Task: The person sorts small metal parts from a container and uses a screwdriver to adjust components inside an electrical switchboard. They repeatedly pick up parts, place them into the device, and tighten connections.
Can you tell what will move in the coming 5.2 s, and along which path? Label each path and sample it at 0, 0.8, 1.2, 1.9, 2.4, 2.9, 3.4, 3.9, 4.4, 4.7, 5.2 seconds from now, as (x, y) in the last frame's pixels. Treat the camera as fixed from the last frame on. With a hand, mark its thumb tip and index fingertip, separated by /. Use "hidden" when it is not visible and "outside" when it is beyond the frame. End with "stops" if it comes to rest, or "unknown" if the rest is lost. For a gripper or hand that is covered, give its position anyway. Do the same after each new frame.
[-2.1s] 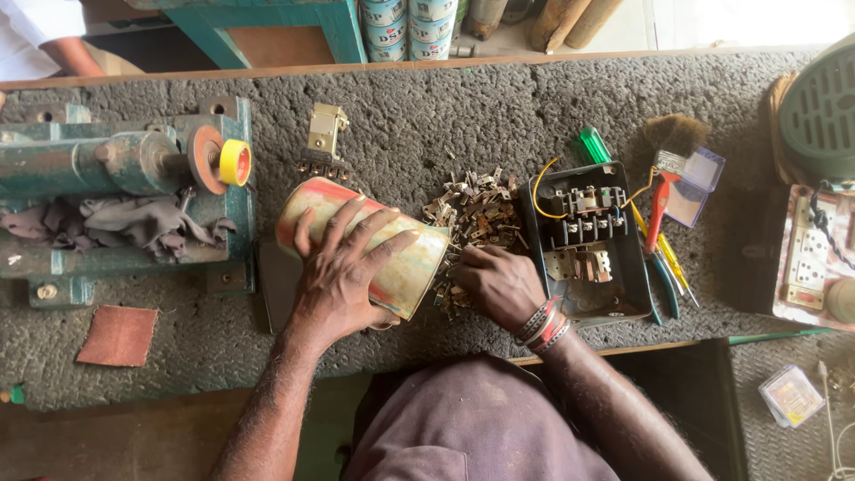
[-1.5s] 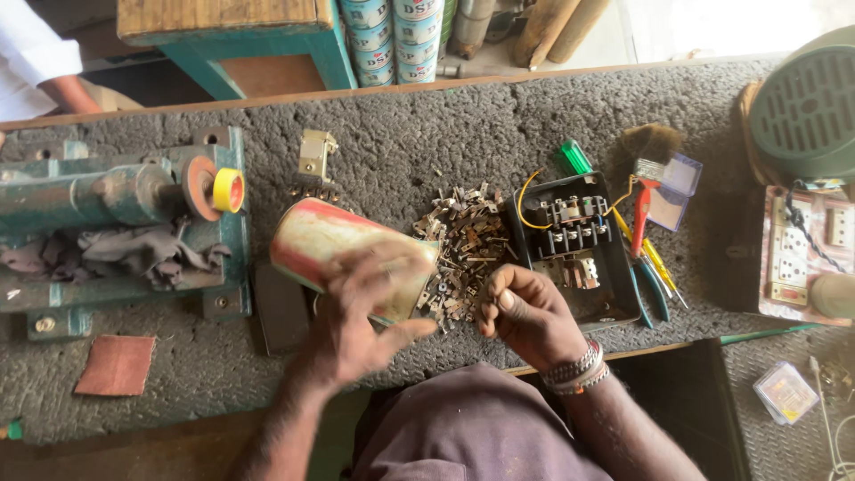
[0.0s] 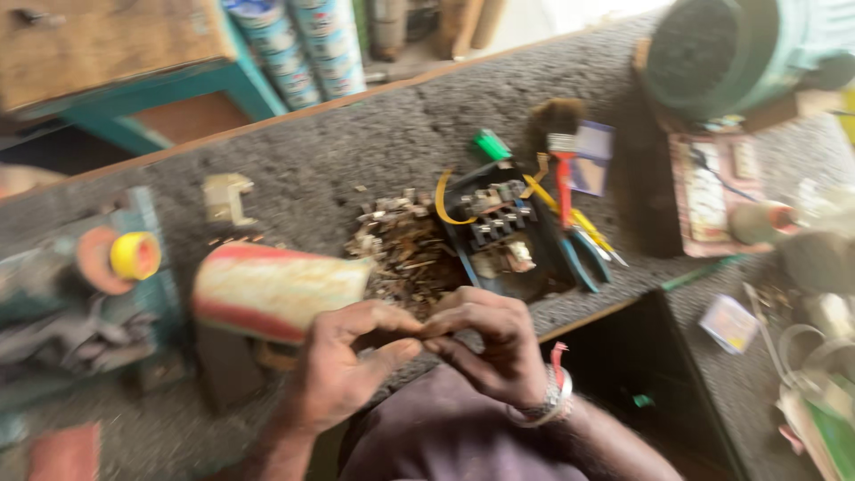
small yellow screwdriver: (594, 237) (590, 218) (648, 184) (520, 160) (518, 167) (517, 165) (519, 168) (522, 173) (522, 171) (519, 169) (516, 176)
left hand: (416, 348)/(416, 332) (501, 173)/(505, 169) (490, 206)/(499, 197) (481, 203)/(494, 201) (486, 202)/(490, 199) (493, 205)/(489, 198) (486, 205)/(490, 204) (493, 203)/(493, 204) stops
right hand: (428, 339)/(429, 331) (608, 226)/(601, 216) (647, 191)/(676, 162) (521, 170)/(537, 136) (523, 178)/(535, 145) (516, 181)/(530, 145) (514, 189)/(538, 143) (518, 192)/(538, 152) (515, 190)/(540, 149) (514, 188)/(533, 148) (515, 182)/(537, 156)

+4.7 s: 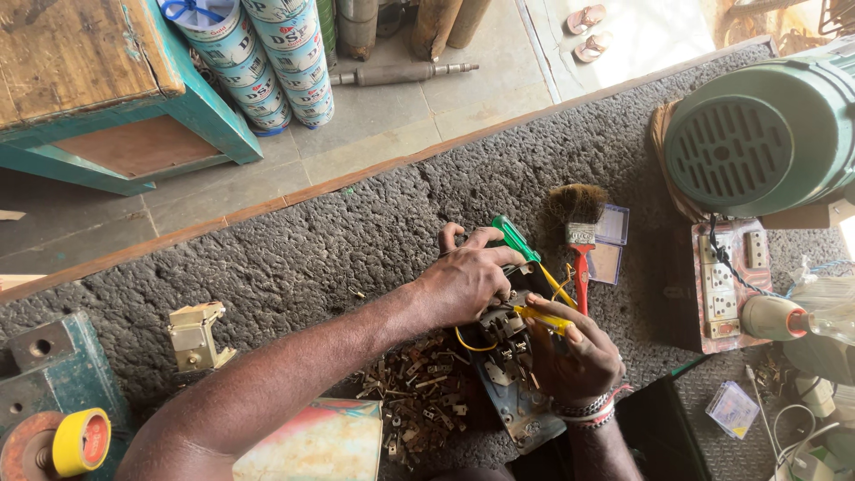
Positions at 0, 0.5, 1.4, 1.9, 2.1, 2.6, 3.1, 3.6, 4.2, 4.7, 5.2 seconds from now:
small yellow screwdriver: (542, 318) (534, 316) (530, 315) (512, 305) (515, 306) (509, 304) (529, 301) (526, 300) (522, 306) (519, 310) (526, 316)
left hand: (494, 304)/(497, 308) (493, 301)/(500, 308) (490, 302)/(498, 306) (500, 310)/(499, 299) (503, 309)/(502, 300) (503, 299)/(502, 296) (508, 306)/(510, 288) (499, 294)/(517, 280) (494, 276)/(511, 279) (496, 279)/(507, 287) (493, 291)/(521, 269)
right hand: (530, 324)/(569, 322) (533, 321)/(561, 300) (550, 331)/(553, 316) (547, 329)/(550, 322) (545, 318)/(554, 318) (537, 320)/(521, 295) (528, 285)/(534, 287) (536, 297)/(536, 298) (554, 317)/(545, 305) (531, 331)/(551, 322) (531, 330)/(533, 313)

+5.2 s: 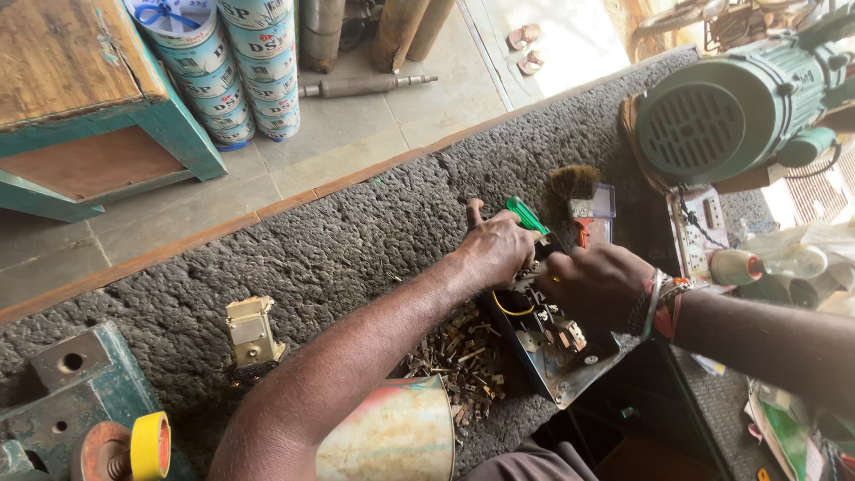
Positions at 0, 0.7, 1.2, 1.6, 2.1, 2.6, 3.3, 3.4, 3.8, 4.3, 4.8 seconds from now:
paint-stained plastic mug: (385, 433) (385, 433) (385, 433) (385, 433) (385, 433) (385, 433) (385, 433) (385, 433) (385, 433) (317, 472) (304, 458)
small yellow screwdriver: (553, 279) hidden hidden hidden (585, 261) (619, 279) (606, 272) (611, 270) (597, 278) stops
left hand: (507, 266)/(530, 245) (509, 253)/(527, 259) (517, 255)/(527, 256) (508, 257)/(533, 247) (510, 271)/(531, 253) (530, 245)/(522, 239) outside/(459, 468) outside/(447, 472) outside outside outside
right hand: (556, 291)/(556, 277) (570, 303)/(555, 267) (572, 301)/(555, 270) (564, 284)/(553, 266) (583, 268)/(577, 248) (619, 288)/(626, 275) (607, 285)/(612, 278) (609, 286)/(617, 276) (616, 315)/(639, 286) (621, 379)/(626, 374) outside

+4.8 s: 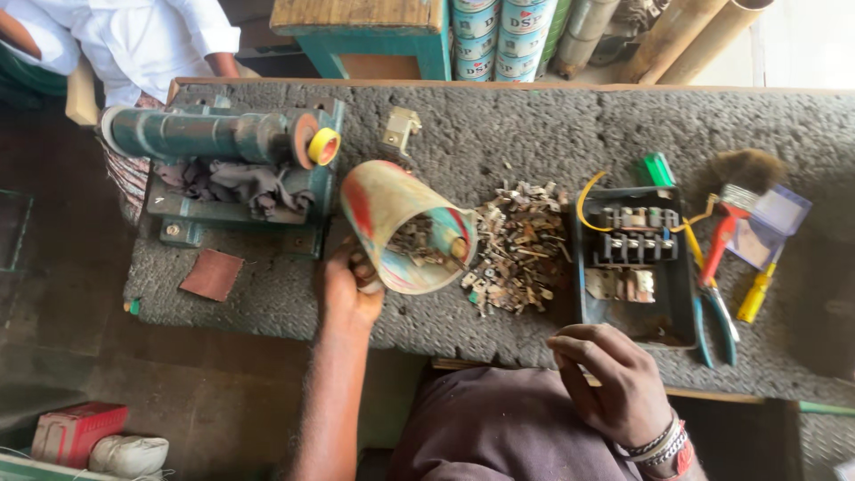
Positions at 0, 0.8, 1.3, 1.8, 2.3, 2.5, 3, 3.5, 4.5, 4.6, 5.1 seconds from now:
paint-stained plastic mug: (406, 227) (405, 223) (400, 199) (403, 193) (402, 193) (401, 194) (403, 194) (403, 194) (385, 173) (379, 165) (419, 150)
left hand: (350, 238)/(350, 252) (347, 217)/(351, 190) (329, 200)/(338, 176) (320, 187)/(331, 158) (321, 188)/(333, 163) (319, 187)/(331, 162) (317, 186)/(330, 161) (315, 182)/(327, 159) (327, 182)/(332, 154) (323, 179)/(328, 151) (392, 199)/(394, 170)
right hand: (561, 358)/(554, 341) (413, 221)/(388, 184) (423, 275)/(398, 250) (427, 284)/(397, 248) (427, 283)/(400, 251) (424, 283)/(399, 253) (423, 280)/(395, 248) (422, 284)/(397, 249) (520, 264)/(513, 254) (531, 266)/(518, 245) (514, 262)/(514, 232)

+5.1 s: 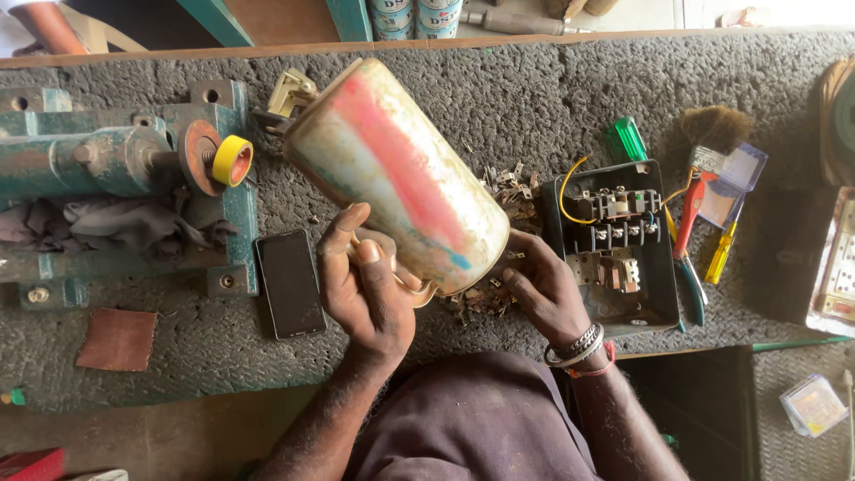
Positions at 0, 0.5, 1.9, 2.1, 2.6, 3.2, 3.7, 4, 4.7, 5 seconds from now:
paint-stained plastic mug: (397, 178) (396, 160) (372, 134) (356, 132) (366, 154) (377, 159) (411, 178) (422, 182) (430, 194) (434, 192)
left hand: (367, 245)/(361, 202) (353, 223)/(347, 177) (319, 188)/(315, 144) (291, 176)/(286, 132) (266, 194)/(264, 151) (282, 198)/(281, 151) (324, 212)/(326, 164) (337, 214)/(340, 166) (349, 220)/(354, 176) (349, 218)/(354, 174)
right hand: (507, 270)/(499, 233) (521, 272)/(511, 235) (505, 265)/(492, 231) (505, 266)/(493, 230) (505, 267)/(493, 230) (513, 263)/(521, 247) (490, 268)/(506, 260) (499, 267)/(515, 259) (513, 290)/(506, 276) (498, 303)/(507, 276)

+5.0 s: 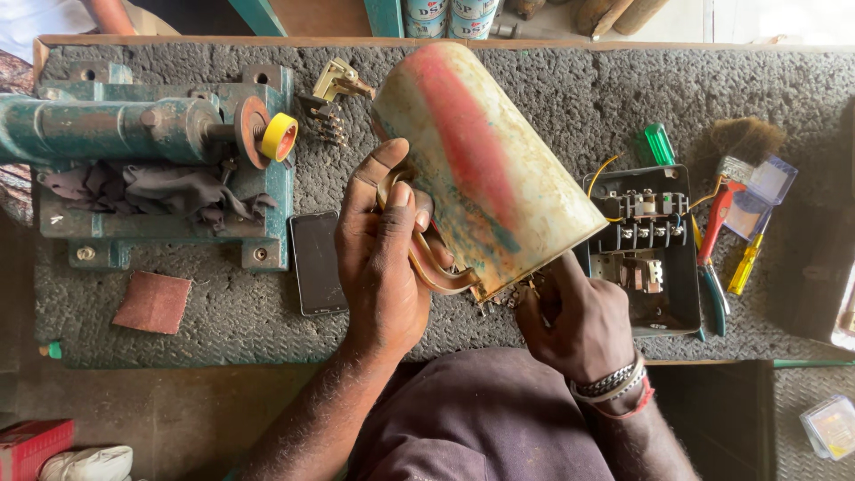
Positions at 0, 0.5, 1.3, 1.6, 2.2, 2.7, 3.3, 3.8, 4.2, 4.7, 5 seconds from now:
paint-stained plastic mug: (484, 168) (491, 169) (489, 185) (484, 187) (440, 156) (454, 170) (441, 177) (277, 207) (129, 283) (170, 305) (180, 320)
small shiny screw: hidden hidden hidden hidden (542, 298) (541, 325) hidden hidden hidden hidden hidden
left hand: (400, 187)/(406, 147) (399, 187)/(407, 147) (409, 201)/(419, 160) (415, 201)/(425, 162) (362, 184)/(367, 144) (373, 193)/(377, 153) (342, 192)/(345, 157) (129, 291)/(139, 248) (37, 374)/(42, 355) (104, 395)/(109, 370) (126, 398)/(127, 382)
right hand: (528, 289)/(538, 264) (503, 321)/(521, 305) (513, 270)/(508, 243) (509, 266)/(496, 225) (544, 307)/(558, 304) (527, 329)/(540, 319) (567, 259)/(565, 244) (467, 259)/(460, 245) (432, 248)/(418, 240) (470, 227)/(464, 215) (513, 210)/(505, 204)

